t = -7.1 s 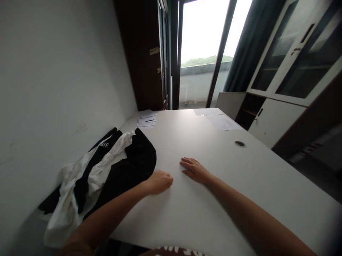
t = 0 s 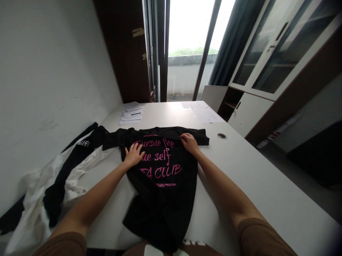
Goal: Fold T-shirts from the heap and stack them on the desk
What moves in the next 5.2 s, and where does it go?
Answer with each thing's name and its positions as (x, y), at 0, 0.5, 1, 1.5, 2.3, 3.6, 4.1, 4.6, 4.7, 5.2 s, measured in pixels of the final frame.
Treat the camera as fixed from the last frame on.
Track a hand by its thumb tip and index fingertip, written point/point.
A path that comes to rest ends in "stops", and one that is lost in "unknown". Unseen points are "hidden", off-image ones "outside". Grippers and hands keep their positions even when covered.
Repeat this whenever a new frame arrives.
black T-shirt with pink lettering: (160, 178) (161, 176) (160, 176) (160, 174) (163, 172) (159, 167) stops
white T-shirt: (85, 167) (85, 167) (85, 167) (85, 167) (85, 167) (92, 157) (91, 158) stops
left hand: (144, 152)/(143, 146) (136, 155)/(136, 154) (135, 152)/(137, 153) (134, 154)/(135, 150) (146, 137)/(143, 133) (119, 143)/(118, 142) unknown
right hand: (183, 139)/(180, 137) (169, 136)/(171, 134) (160, 137)/(160, 132) (164, 130)/(166, 126) (179, 134)/(180, 130) (173, 140)/(173, 136) (173, 140)/(173, 136) (174, 144)/(172, 142) (174, 149)/(170, 148) (181, 172)/(182, 175)

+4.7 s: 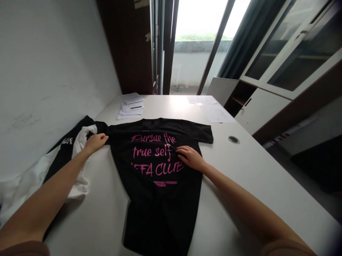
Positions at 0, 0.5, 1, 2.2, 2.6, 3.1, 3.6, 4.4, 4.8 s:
black T-shirt with pink lettering: (159, 173) (159, 180) (156, 186) (156, 183) (158, 181) (156, 177) (159, 172) (166, 168) (162, 169)
left hand: (109, 137)/(106, 142) (146, 177)/(147, 187) (117, 207)/(99, 226) outside (153, 179)/(153, 177) (132, 145)/(129, 139) (138, 142)/(134, 136) (145, 138)/(141, 132) (127, 137)/(129, 137)
right hand: (179, 156)/(175, 153) (189, 188)/(189, 190) (220, 218)/(231, 224) (182, 153)/(183, 145) (182, 151)/(183, 144) (183, 140)/(185, 134) (189, 135)/(191, 131) (198, 133)/(199, 129) (200, 142)/(200, 134)

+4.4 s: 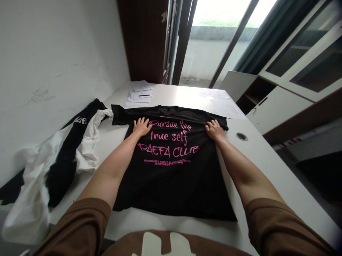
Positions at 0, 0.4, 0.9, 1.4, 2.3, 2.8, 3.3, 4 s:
left hand: (152, 125)/(148, 120) (135, 123)/(136, 123) (210, 204)/(206, 191) (236, 222)/(231, 216) (171, 221)/(171, 210) (167, 227)/(165, 225) (139, 221)/(141, 210) (124, 195)/(120, 196)
right hand: (206, 125)/(207, 122) (207, 135)/(208, 127) (208, 137)/(206, 134) stops

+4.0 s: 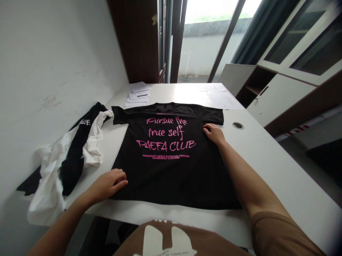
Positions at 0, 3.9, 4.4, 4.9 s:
right hand: (204, 129)/(202, 127) (217, 118)/(218, 115) stops

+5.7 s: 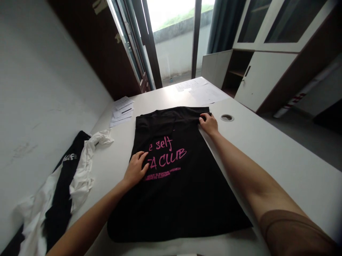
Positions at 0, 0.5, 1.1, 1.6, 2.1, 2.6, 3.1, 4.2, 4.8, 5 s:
black T-shirt with pink lettering: (170, 167) (171, 167) (180, 167) (177, 167) (175, 164) (175, 163) (175, 161) (160, 159) stops
left hand: (148, 164)/(150, 152) (136, 210)/(135, 201) (180, 228)/(171, 224) (146, 131)/(145, 127) (151, 122)/(149, 118) (147, 110)/(146, 109) (162, 123)/(161, 119) (160, 141)/(160, 134) stops
right hand: (200, 117)/(201, 115) (199, 119)/(200, 116) (199, 120)/(200, 116) (200, 119)/(200, 116) (199, 118)/(199, 116) (199, 118)/(199, 115) (199, 118)/(199, 114) (140, 125)/(139, 115) (139, 133)/(140, 129) (141, 132)/(142, 129)

